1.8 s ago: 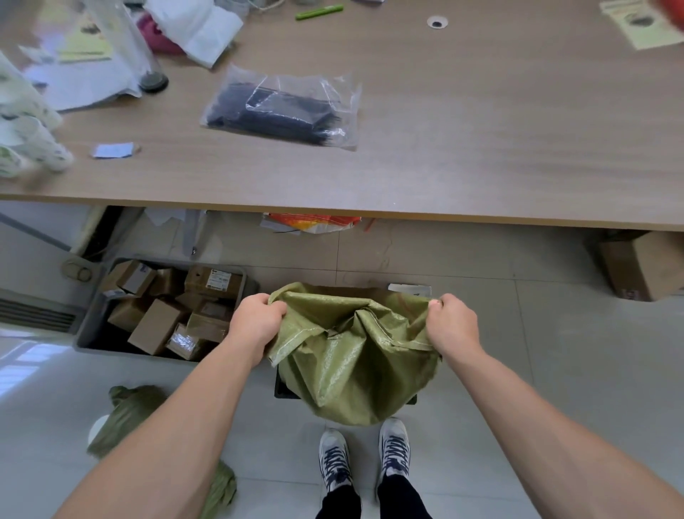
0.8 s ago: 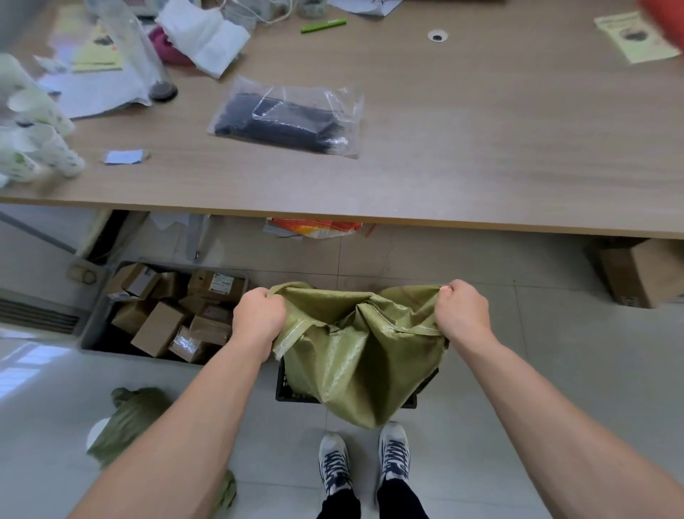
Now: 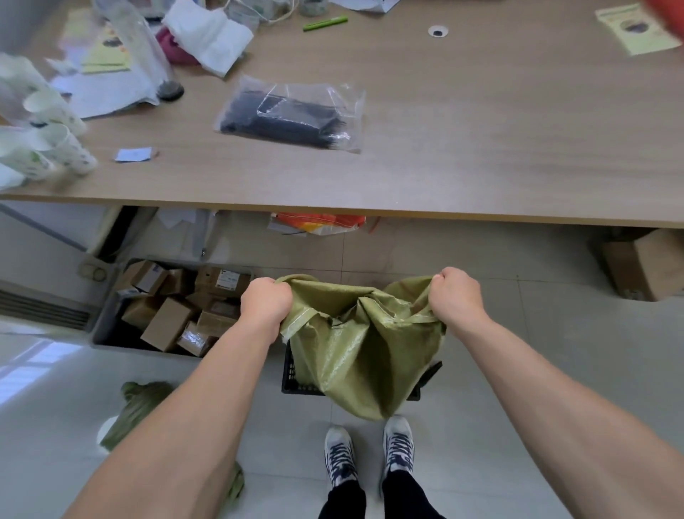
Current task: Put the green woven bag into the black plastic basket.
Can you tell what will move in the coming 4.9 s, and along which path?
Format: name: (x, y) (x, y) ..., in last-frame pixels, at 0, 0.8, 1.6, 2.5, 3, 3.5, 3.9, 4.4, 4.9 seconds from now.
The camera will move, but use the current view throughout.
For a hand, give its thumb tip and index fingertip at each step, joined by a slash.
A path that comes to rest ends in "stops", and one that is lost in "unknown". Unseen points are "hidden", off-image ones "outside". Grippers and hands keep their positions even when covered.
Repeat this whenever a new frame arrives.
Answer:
green woven bag: (363, 340) (367, 339) (367, 329) (365, 321) (368, 315) (362, 301) (365, 306) (368, 298) (367, 295)
left hand: (280, 288)/(289, 296) (270, 280)/(280, 291) (266, 267)/(276, 280) (258, 245)/(270, 260) (260, 231)/(274, 242) (246, 221)/(260, 234) (244, 214)/(255, 228) (256, 193)/(263, 207) (253, 165)/(264, 184)
right hand: (447, 273)/(435, 287) (456, 264)/(444, 280) (466, 252)/(454, 271) (477, 239)/(463, 260) (482, 233)/(468, 254) (490, 220)/(478, 243) (498, 217)/(491, 240) (489, 206)/(482, 229) (493, 199)/(485, 224)

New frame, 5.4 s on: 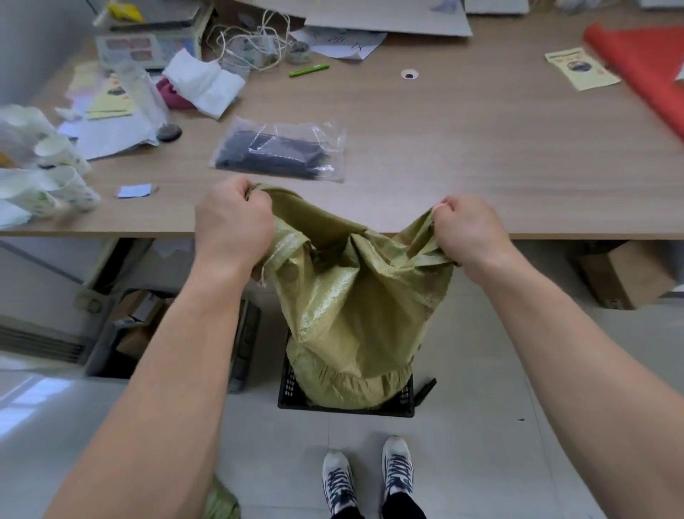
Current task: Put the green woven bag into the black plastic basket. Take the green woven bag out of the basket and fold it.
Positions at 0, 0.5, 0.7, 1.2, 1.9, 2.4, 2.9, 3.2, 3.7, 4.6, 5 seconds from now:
green woven bag: (351, 302) (348, 301) (347, 296) (345, 286) (350, 255) (350, 260) (362, 268) (361, 237) (358, 169) (315, 134) (304, 133)
left hand: (254, 184)/(268, 200) (248, 180)/(262, 195) (235, 161)/(248, 174) (226, 142)/(240, 157) (226, 72)/(246, 86) (184, 64)/(193, 62) (184, 74)/(203, 31) outside outside outside outside
right hand: (445, 202)/(436, 226) (437, 206)/(428, 229) (443, 190)/(429, 209) (437, 179)/(434, 203) (429, 128)/(419, 150) (456, 100)/(441, 117) (487, 83)/(474, 100) outside outside (381, 3)/outside outside

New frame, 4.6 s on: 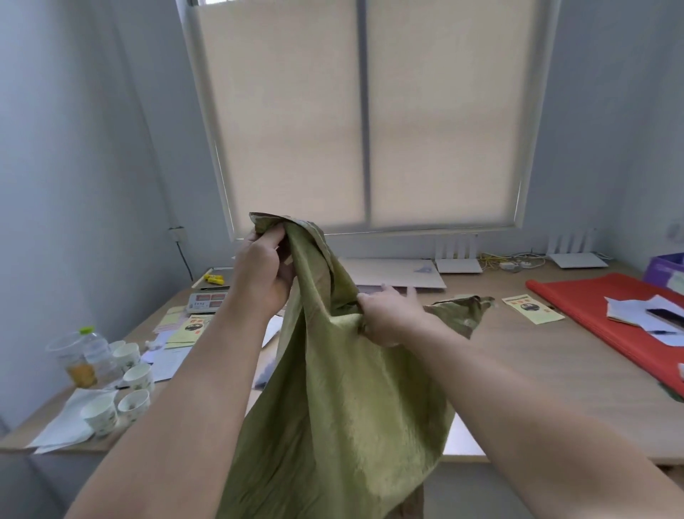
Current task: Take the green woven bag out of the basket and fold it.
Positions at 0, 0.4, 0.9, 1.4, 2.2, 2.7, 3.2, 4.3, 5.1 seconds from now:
green woven bag: (342, 391) (335, 389) (360, 371) (387, 357) (394, 351) (362, 346) (354, 358) (393, 359) (340, 364)
left hand: (286, 227)/(295, 223) (236, 252)/(236, 244) (219, 266)/(230, 263) (281, 240)/(310, 244) (332, 239)/(353, 246) (297, 235)/(296, 248) (298, 259)/(292, 254) (331, 310)/(341, 276) (292, 270)/(307, 282)
right hand: (373, 324)/(364, 311) (410, 286)/(401, 283) (398, 248)/(389, 259) (437, 240)/(445, 235) (452, 222)/(446, 230) (444, 236)/(401, 250) (395, 284)/(404, 215) (421, 236)/(426, 231) (402, 269)/(400, 260)

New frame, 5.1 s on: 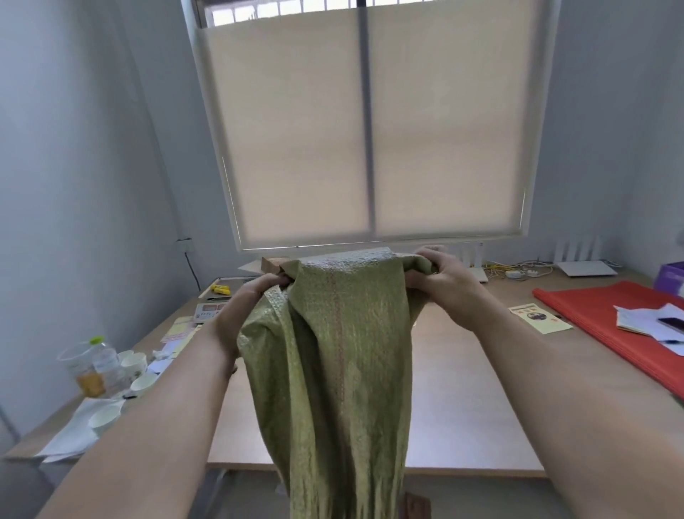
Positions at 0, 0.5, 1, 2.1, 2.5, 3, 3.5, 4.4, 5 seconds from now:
green woven bag: (337, 375) (390, 371) (366, 383) (359, 377) (339, 387) (371, 380) (359, 378) (373, 383) (369, 376)
left hand: (291, 281)/(305, 293) (331, 312)/(309, 241) (297, 283)/(304, 285) (305, 280)/(308, 264) (289, 278)/(298, 291) (294, 276)/(272, 235) (287, 281)/(292, 273) (299, 285)/(270, 258) (294, 285)/(295, 267)
right hand: (397, 280)/(396, 271) (420, 250)/(438, 242) (399, 304)/(400, 224) (410, 284)/(424, 210) (402, 319)/(405, 231) (423, 273)/(420, 261) (415, 276)/(438, 218) (424, 287)/(425, 262) (419, 261)/(442, 214)

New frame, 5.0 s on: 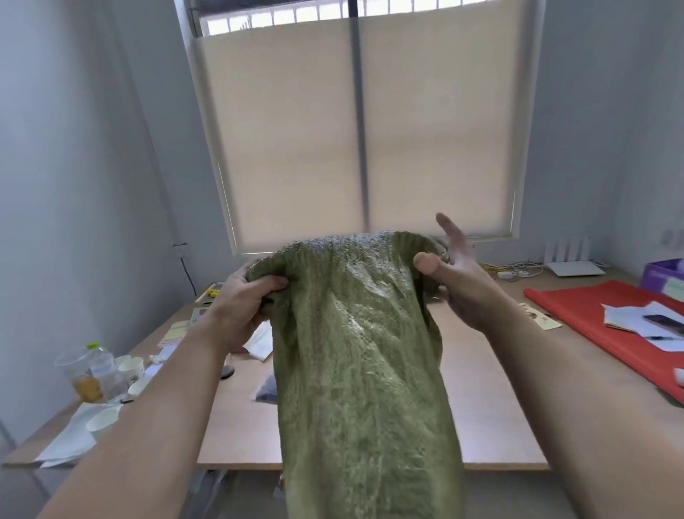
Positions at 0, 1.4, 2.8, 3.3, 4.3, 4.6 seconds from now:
green woven bag: (361, 369) (349, 359) (347, 324) (342, 315) (319, 309) (326, 328)
left hand: (290, 284)/(290, 267) (297, 289)/(292, 262) (295, 281)/(283, 274) (265, 269)/(261, 292) (254, 292)/(256, 288) (268, 318)/(272, 306)
right hand: (407, 259)/(429, 216) (410, 246)/(431, 216) (389, 265)/(416, 211) (393, 269)/(399, 226) (372, 318)/(408, 224) (404, 323)/(421, 265)

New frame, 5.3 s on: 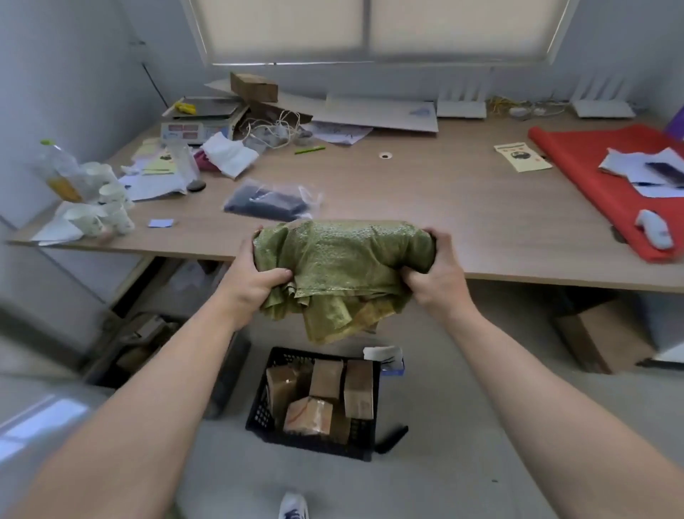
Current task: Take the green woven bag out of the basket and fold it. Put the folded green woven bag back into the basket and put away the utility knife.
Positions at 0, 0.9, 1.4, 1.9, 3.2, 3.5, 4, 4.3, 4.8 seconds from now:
green woven bag: (342, 270) (349, 483) (346, 488) (342, 486) (328, 477) (328, 477) (328, 477) (328, 477) hidden
black and green utility knife: (392, 439) (392, 439) (392, 439) (392, 439) (405, 444) (411, 445) (435, 439) (471, 416) (529, 339)
left hand: (292, 278)/(267, 232) (318, 477)/(304, 451) (324, 482)/(311, 471) (320, 469)/(303, 450) (388, 457)/(387, 446) (400, 460)/(398, 450) (433, 461)/(435, 439) (472, 434)/(478, 421) (552, 356)/(547, 344)
right hand: (403, 271)/(417, 234) (391, 488)/(390, 470) (373, 489)/(376, 476) (369, 481)/(374, 464) (398, 456)/(395, 451) (407, 455)/(404, 448) (436, 453)/(436, 442) (483, 439)/(477, 417) (557, 360)/(538, 337)

